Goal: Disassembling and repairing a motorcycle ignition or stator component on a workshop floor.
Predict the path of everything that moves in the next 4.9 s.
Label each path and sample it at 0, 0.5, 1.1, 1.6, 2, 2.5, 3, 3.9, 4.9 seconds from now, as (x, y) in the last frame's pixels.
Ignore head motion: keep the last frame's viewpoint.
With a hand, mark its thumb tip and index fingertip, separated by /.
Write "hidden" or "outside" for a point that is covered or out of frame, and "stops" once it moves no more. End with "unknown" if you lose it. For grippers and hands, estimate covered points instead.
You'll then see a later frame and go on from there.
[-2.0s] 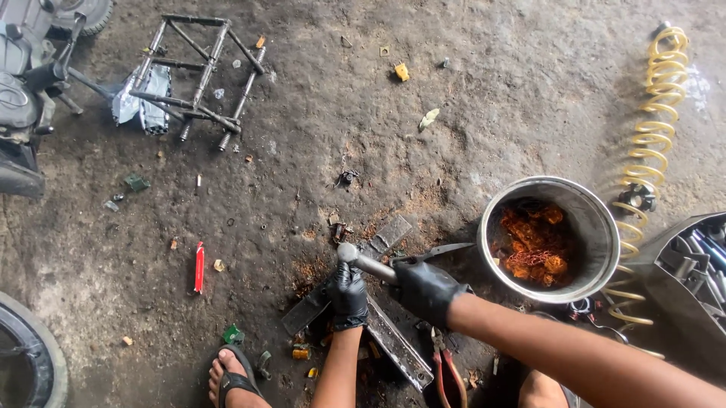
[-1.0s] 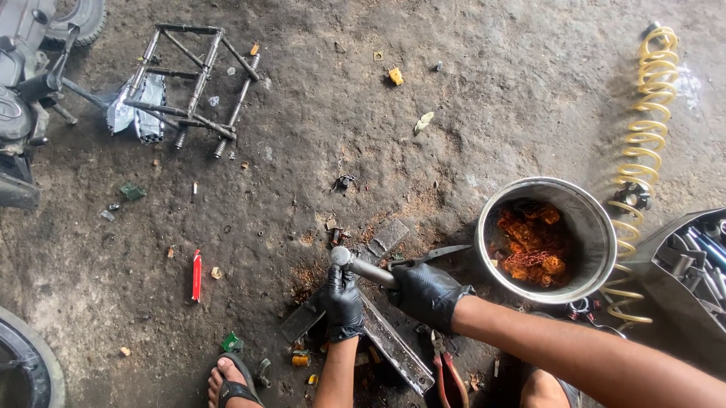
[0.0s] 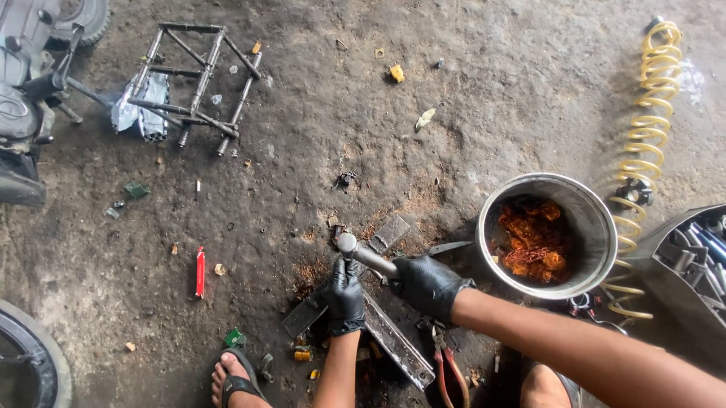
steel hammer: (380, 264) (387, 263) (434, 305) (448, 349) (491, 355) stops
small copper-wound coil: (346, 260) (343, 259) (347, 260) (368, 260) (435, 275) (436, 280) (437, 276) (432, 289) (435, 283)
left hand: (351, 268)/(350, 261) (343, 262)/(341, 254) (346, 259)/(343, 260) (366, 267)/(357, 255) (434, 293)/(431, 270) (426, 279)/(433, 271) (439, 293)/(436, 271) (427, 283)/(429, 276) (422, 278)/(422, 267)
right hand: (396, 288)/(394, 286) (401, 287)/(397, 280) (446, 325)/(450, 320) (443, 322)/(436, 315) (440, 283)/(432, 271) (445, 283)/(431, 274) (441, 287)/(433, 278) (439, 290)/(429, 285) (439, 287)/(423, 266)

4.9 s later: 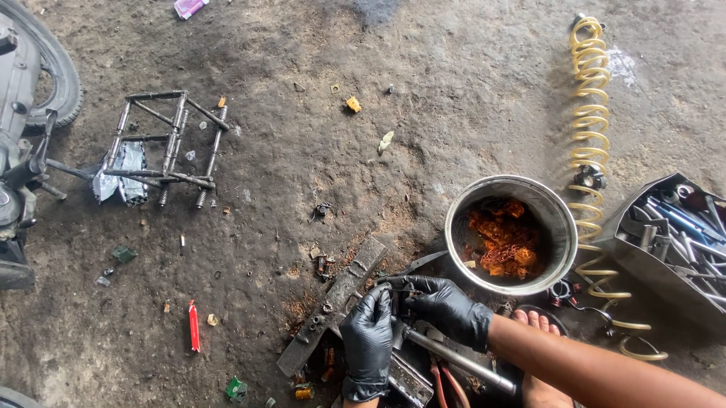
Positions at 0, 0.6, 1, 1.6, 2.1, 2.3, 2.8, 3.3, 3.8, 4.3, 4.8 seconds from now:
small copper-wound coil: (403, 298) (404, 296) (400, 298) (415, 301) (420, 304) (406, 298) (402, 309) (401, 308) (407, 307) (407, 295) (408, 298)
small metal cylinder sleeve: hidden hidden hidden hidden hidden hidden hidden hidden hidden (395, 296) (373, 242)
small black casing fragment: hidden hidden (385, 294) (287, 280) (201, 268) (168, 263) stops
left hand: (387, 295)/(387, 285) (388, 297)/(384, 287) (383, 300)/(378, 287) (248, 318)/(227, 278) (415, 327)/(411, 302) (401, 309)/(395, 296) (398, 305)/(396, 296) (390, 300)/(388, 294) (390, 298)/(390, 290) (404, 306)/(395, 290) (361, 289)/(351, 274)
right hand: (408, 301)/(392, 284) (409, 296)/(393, 288) (409, 296)/(394, 287) (417, 279)/(389, 304) (419, 270)/(388, 326) (428, 269)/(393, 301) (412, 302)/(402, 294) (410, 301)/(399, 291) (413, 296)/(398, 285) (410, 291)/(399, 276) (413, 288)/(399, 274)

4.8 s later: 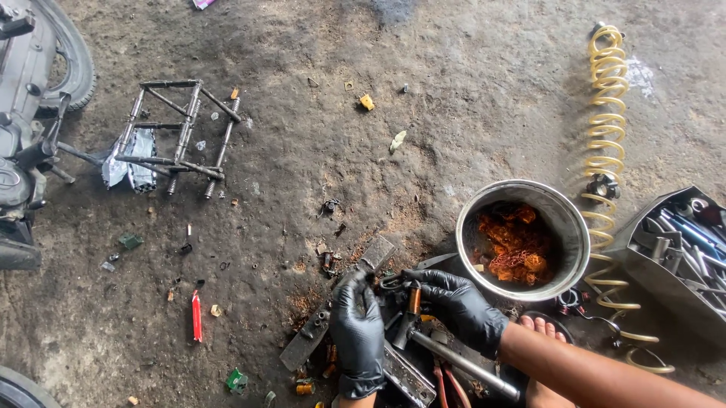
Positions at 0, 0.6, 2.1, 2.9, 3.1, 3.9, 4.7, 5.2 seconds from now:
steel hammer: (454, 358) (454, 358) (454, 358) (454, 358) (454, 358) (447, 359) (454, 336) (424, 298)
small copper-wound coil: (415, 298) (408, 296) (340, 295) stops
small metal cylinder sleeve: (381, 241) (360, 181) stops
left hand: (369, 286)/(360, 271) (417, 312)/(406, 287) (342, 300)/(340, 277) (357, 301)/(320, 280) (340, 301)/(322, 273) (392, 315)/(393, 319) (385, 315)/(383, 317) (391, 312)/(391, 302)
right hand: (421, 288)/(408, 273) (422, 282)/(418, 280) (444, 307)/(441, 312) (445, 312)/(447, 320) (443, 313)/(442, 318) (445, 351)/(448, 345) (467, 356)/(469, 347) (416, 310)/(417, 303)

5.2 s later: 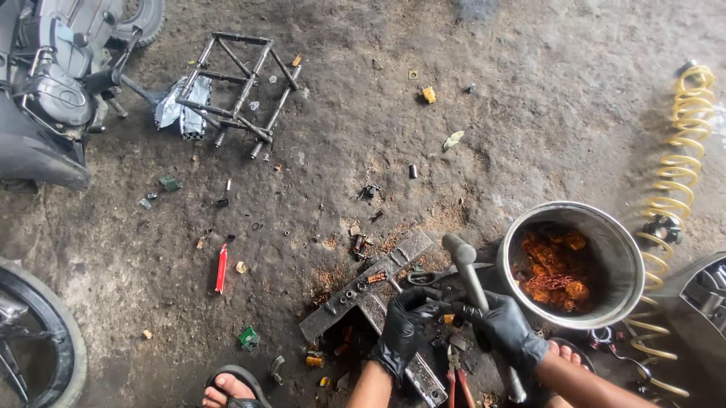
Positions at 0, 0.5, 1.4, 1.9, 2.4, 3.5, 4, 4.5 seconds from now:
steel hammer: (479, 300) (483, 310) (473, 313) (423, 286) stops
left hand: (435, 306)/(436, 295) (395, 276)/(395, 262) (384, 271)/(386, 260) (381, 271)/(383, 259) (380, 271)/(388, 265) (378, 269)/(388, 258) (384, 270)/(385, 263) (380, 271)/(383, 265)
right hand: (460, 310)/(461, 303) (465, 321)/(464, 321) (459, 327)/(458, 323) (429, 306)/(424, 289) (425, 306)/(418, 289) (423, 300)/(418, 292) (419, 295)/(409, 280) (420, 295)/(414, 286)

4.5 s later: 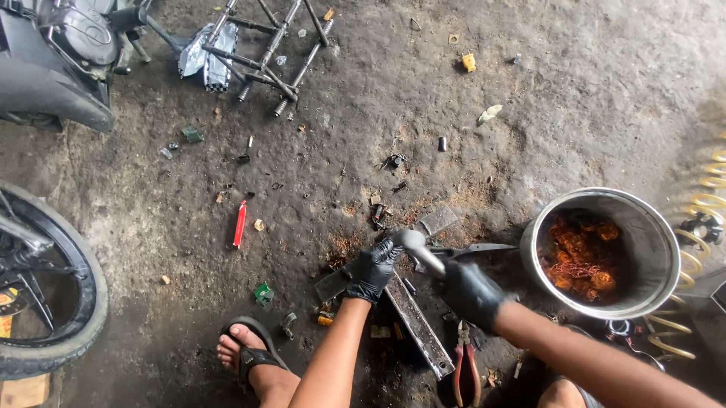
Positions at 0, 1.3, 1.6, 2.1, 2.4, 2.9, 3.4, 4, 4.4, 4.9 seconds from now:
steel hammer: (438, 267) (446, 277) (456, 278) (464, 280) (453, 267) (435, 262) (444, 268) (443, 271) (454, 275) (456, 270)
left hand: (394, 248)/(398, 243) (398, 235)/(401, 226) (399, 239)/(402, 228) (398, 242)/(403, 231) (399, 245)/(401, 235) (389, 249)/(402, 239) (387, 249)/(399, 236) (388, 247)/(404, 237) (393, 241)/(396, 231) (394, 246)/(398, 234)
right hand: (435, 279)/(430, 269) (443, 288)/(445, 280) (448, 288)/(450, 282) (458, 291)/(456, 283) (449, 281)/(449, 272) (439, 276)/(432, 270) (440, 283)/(434, 258) (442, 284)/(440, 274) (446, 284)/(450, 278) (452, 282)/(454, 276)

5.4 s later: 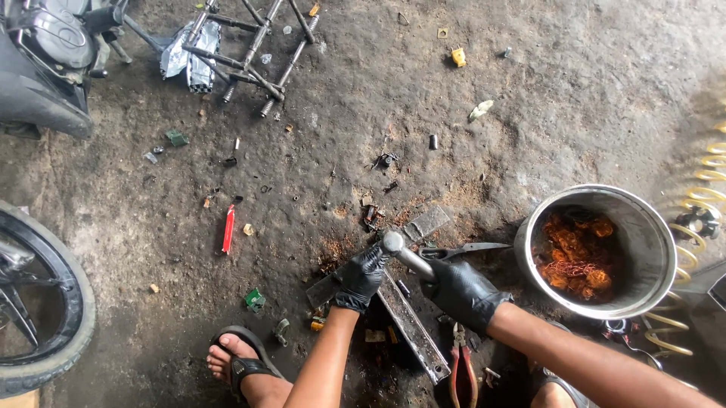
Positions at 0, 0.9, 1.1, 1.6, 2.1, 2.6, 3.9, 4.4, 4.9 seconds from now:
steel hammer: (422, 267) (436, 272) (424, 268) (441, 273) (432, 266) (415, 263) (418, 270) (444, 274) (419, 271)
right hand: (425, 281)/(420, 270) (430, 285)/(427, 271) (427, 286)/(424, 275) (441, 287)/(442, 280) (434, 282)/(431, 272) (415, 278)/(415, 270) (421, 286)/(419, 276) (439, 289)/(444, 281) (420, 283)/(416, 273)

